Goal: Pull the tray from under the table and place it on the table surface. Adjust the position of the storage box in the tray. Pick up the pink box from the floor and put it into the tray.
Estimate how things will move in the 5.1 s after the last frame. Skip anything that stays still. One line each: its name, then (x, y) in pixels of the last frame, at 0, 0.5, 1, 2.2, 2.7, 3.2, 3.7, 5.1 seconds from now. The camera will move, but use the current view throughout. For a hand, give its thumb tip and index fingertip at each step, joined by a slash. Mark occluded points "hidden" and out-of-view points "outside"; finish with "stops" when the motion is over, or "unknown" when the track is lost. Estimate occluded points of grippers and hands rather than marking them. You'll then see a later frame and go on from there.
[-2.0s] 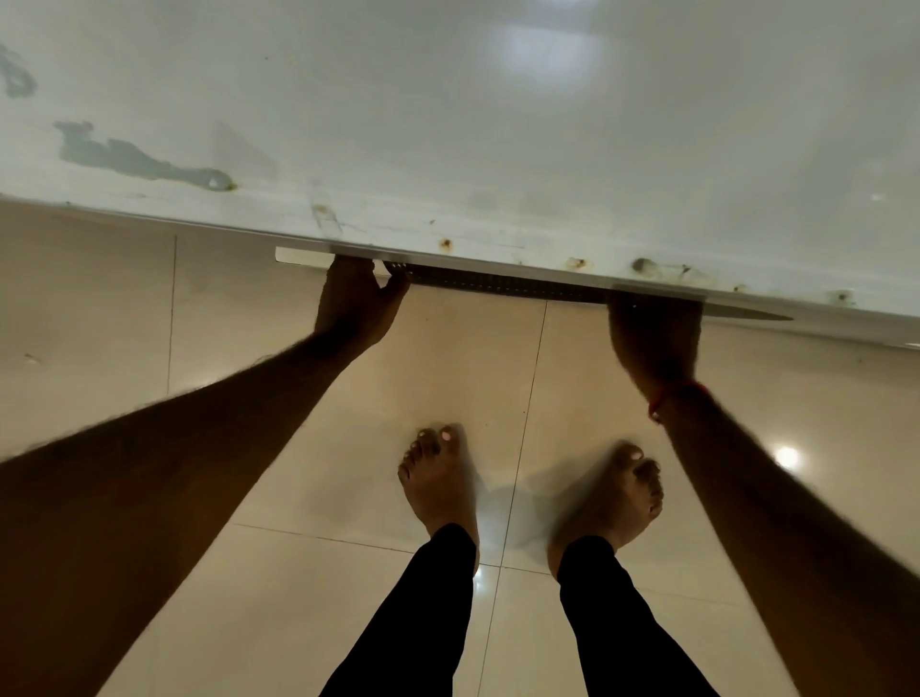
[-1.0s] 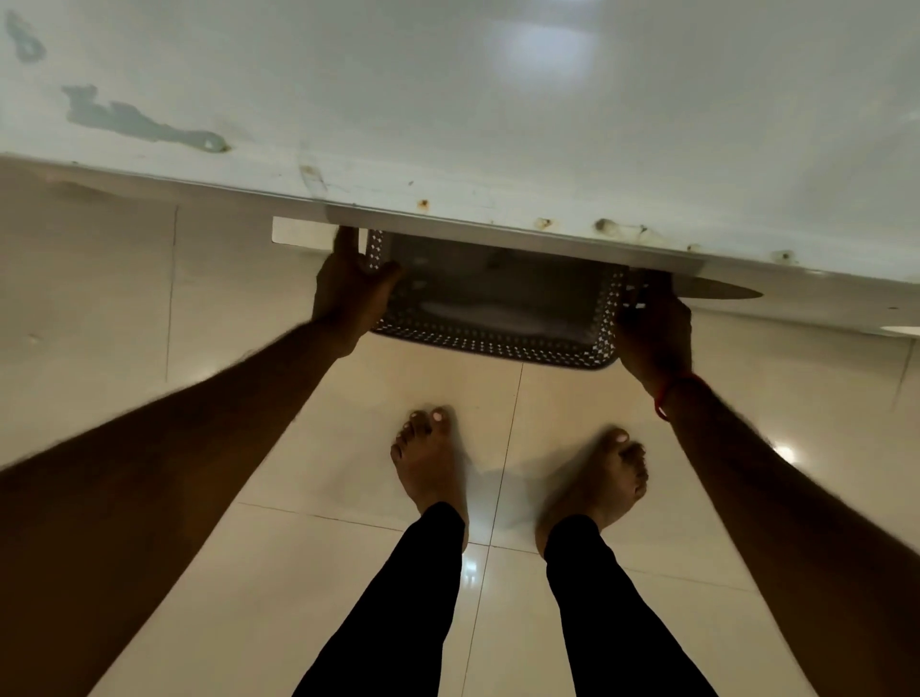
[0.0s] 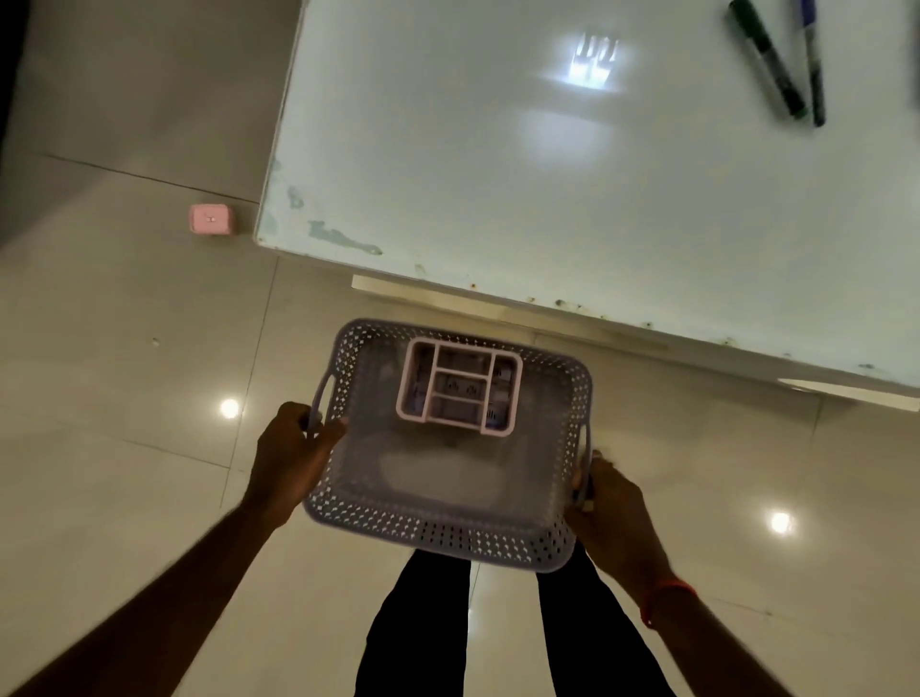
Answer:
gray perforated tray: (450, 443) (470, 430) (507, 213) (511, 150) (507, 145) (511, 124) stops
pink compartment storage box: (459, 387) (459, 387) (459, 387) (567, 84) (635, 141) (630, 146) stops
left hand: (344, 421)/(324, 419) (311, 394)/(288, 392) (340, 140)/(320, 145) (326, 132)/(319, 97) (325, 135)/(322, 110) (389, 148)/(381, 109) outside unknown
right hand: (571, 513)/(574, 493) (636, 521)/(645, 512) (698, 269)/(696, 223) (566, 202)/(582, 181) (596, 252)/(613, 222) (612, 170)/(633, 172) outside unknown

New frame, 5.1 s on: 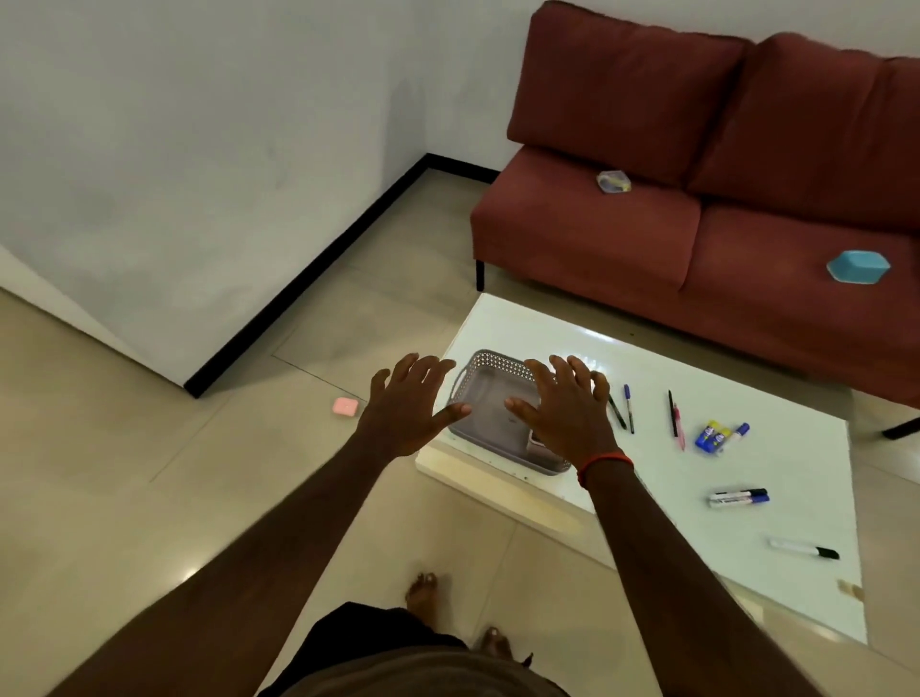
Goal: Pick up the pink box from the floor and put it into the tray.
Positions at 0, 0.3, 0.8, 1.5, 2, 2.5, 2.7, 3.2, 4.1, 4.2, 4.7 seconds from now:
small pink box: (345, 407) (345, 407) (345, 407) (345, 407) (345, 407) (345, 407) (345, 407) (345, 407) (340, 406) (339, 405) (325, 378)
left hand: (466, 404)/(447, 364) (421, 387)/(399, 352) (311, 361)/(292, 332) (273, 313)/(257, 289) (270, 276)/(254, 264) (293, 296)/(285, 298) (304, 319)/(295, 311) (325, 381)/(319, 375) (340, 406)/(334, 407) unknown
right hand: (510, 398)/(530, 364) (454, 382)/(472, 346) (336, 344)/(357, 313) (284, 286)/(307, 268) (286, 258)/(300, 243) (304, 287)/(317, 274) (312, 303)/(323, 292) (333, 373)/(342, 365) (347, 411)/(348, 400) (344, 410)/(346, 398) (326, 392)/(333, 371)

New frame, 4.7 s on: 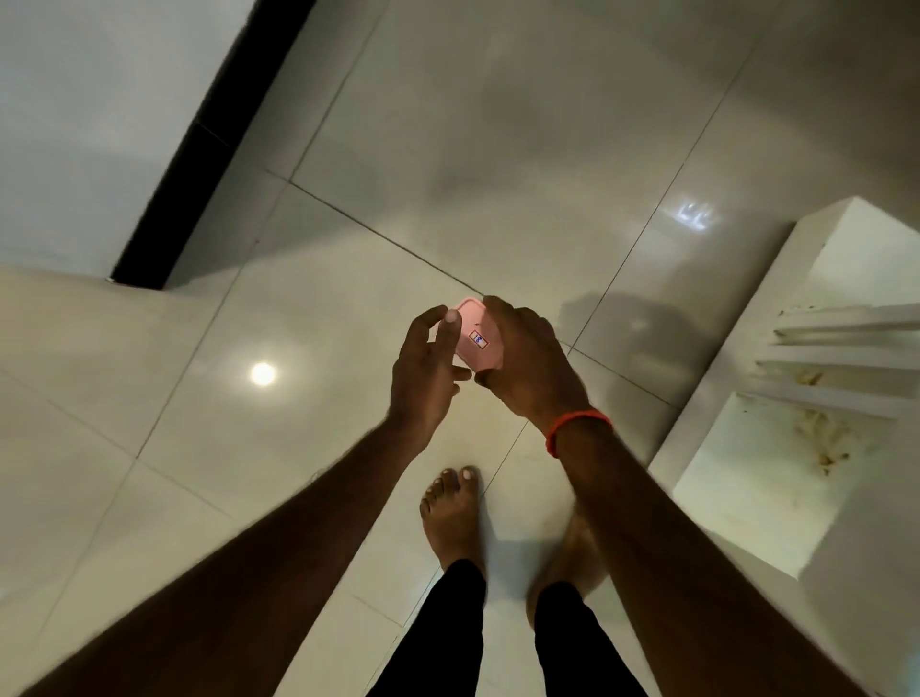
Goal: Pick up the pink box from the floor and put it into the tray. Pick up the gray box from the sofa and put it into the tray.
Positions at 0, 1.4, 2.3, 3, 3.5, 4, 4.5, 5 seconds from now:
small pink box: (477, 336) hidden outside outside outside hidden hidden hidden

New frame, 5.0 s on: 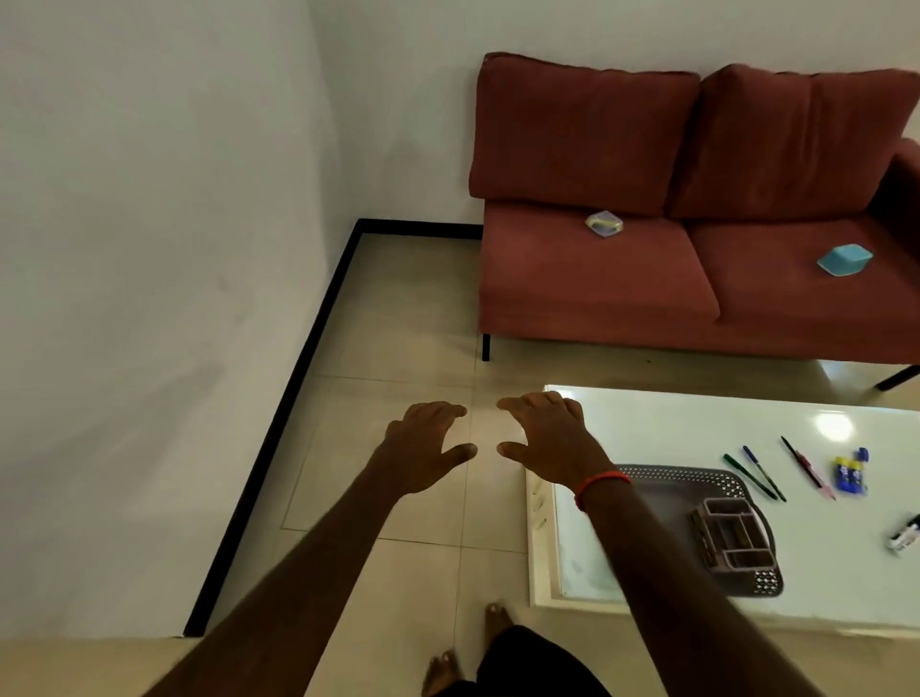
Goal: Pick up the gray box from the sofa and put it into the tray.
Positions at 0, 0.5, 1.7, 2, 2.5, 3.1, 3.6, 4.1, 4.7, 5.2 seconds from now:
gray lidded box: (604, 223) (604, 223) (604, 223) (604, 223) (604, 223) (604, 223) (604, 223) (609, 220) (622, 195) (634, 179)
left hand: (477, 445)/(461, 408) (499, 355)/(479, 327) (513, 204)/(510, 196) (545, 180)/(545, 182) (578, 168)/(576, 173) (604, 188)/(602, 189) (608, 217)/(604, 215) (612, 213)/(608, 214) (615, 186)/(617, 181) (629, 162)/(626, 167)
right hand: (498, 443)/(501, 401) (507, 358)/(517, 323) (535, 202)/(557, 189) (559, 198)/(580, 188) (586, 181)/(603, 179) (609, 193)/(620, 191) (601, 224)/(612, 222) (602, 225)/(619, 212) (636, 179)/(641, 182) (649, 163)/(669, 164)

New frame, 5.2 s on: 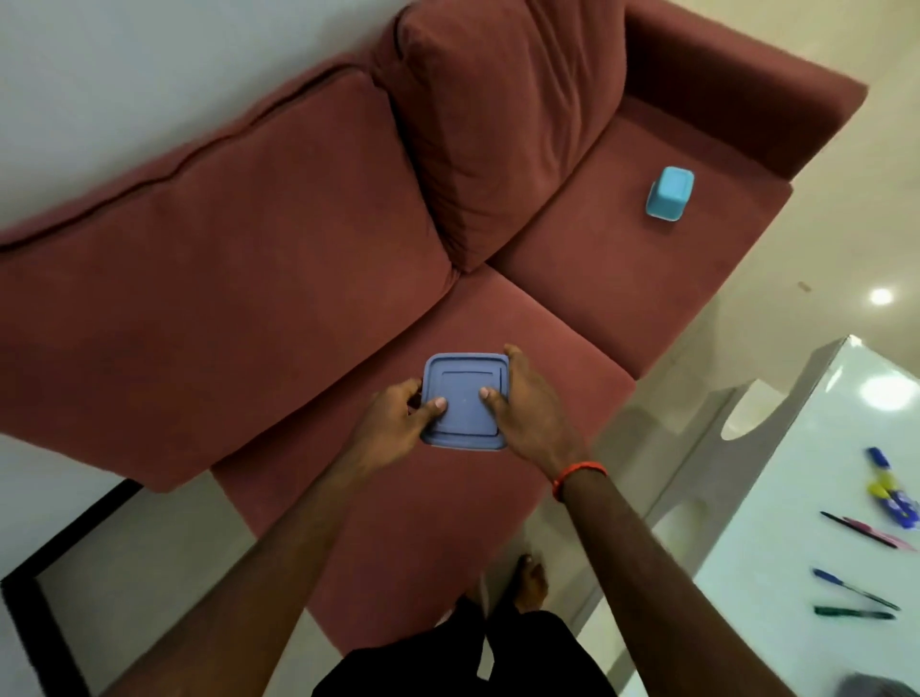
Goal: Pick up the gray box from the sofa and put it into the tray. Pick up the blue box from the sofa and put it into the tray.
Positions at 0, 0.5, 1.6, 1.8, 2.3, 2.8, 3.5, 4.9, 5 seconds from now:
gray lidded box: (466, 401) (552, 396) outside outside outside outside outside outside outside
left hand: (441, 398)/(437, 399) (530, 390)/(526, 383) outside/(919, 540) outside outside outside outside outside outside
right hand: (484, 387)/(507, 345) (570, 401)/(604, 357) (919, 605)/outside outside outside outside outside outside outside

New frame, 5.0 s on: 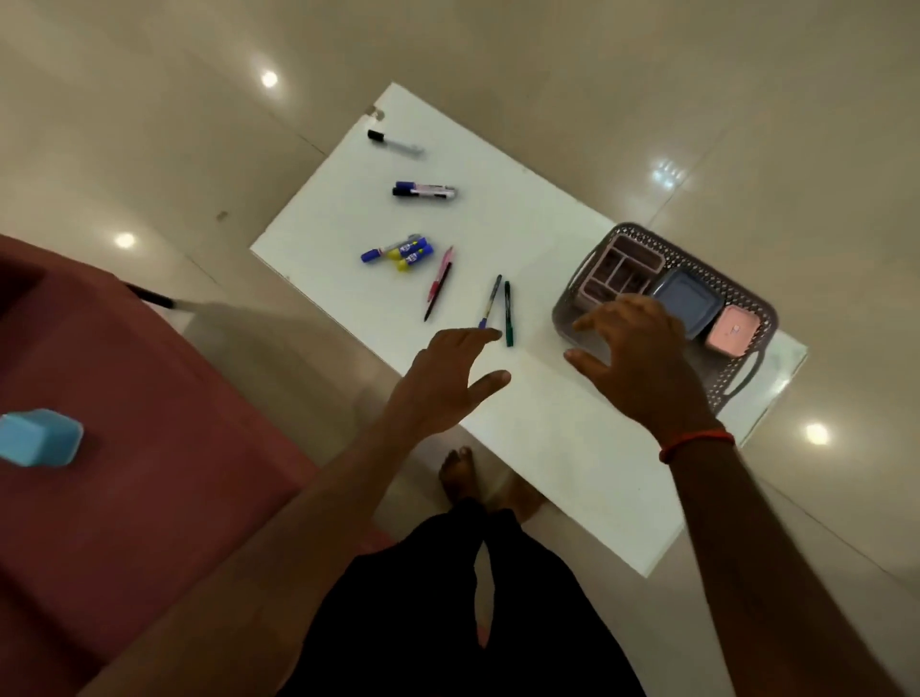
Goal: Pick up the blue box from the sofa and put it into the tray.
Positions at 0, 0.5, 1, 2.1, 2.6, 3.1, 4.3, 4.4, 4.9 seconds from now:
light blue box: (39, 438) (39, 438) (39, 438) (39, 438) (39, 438) (39, 438) outside outside outside
left hand: (505, 372)/(496, 333) (416, 372)/(403, 327) (199, 373)/(187, 342) outside outside outside outside outside outside
right hand: (570, 353)/(581, 328) (438, 344)/(439, 313) (222, 329)/(220, 300) outside outside outside outside outside outside

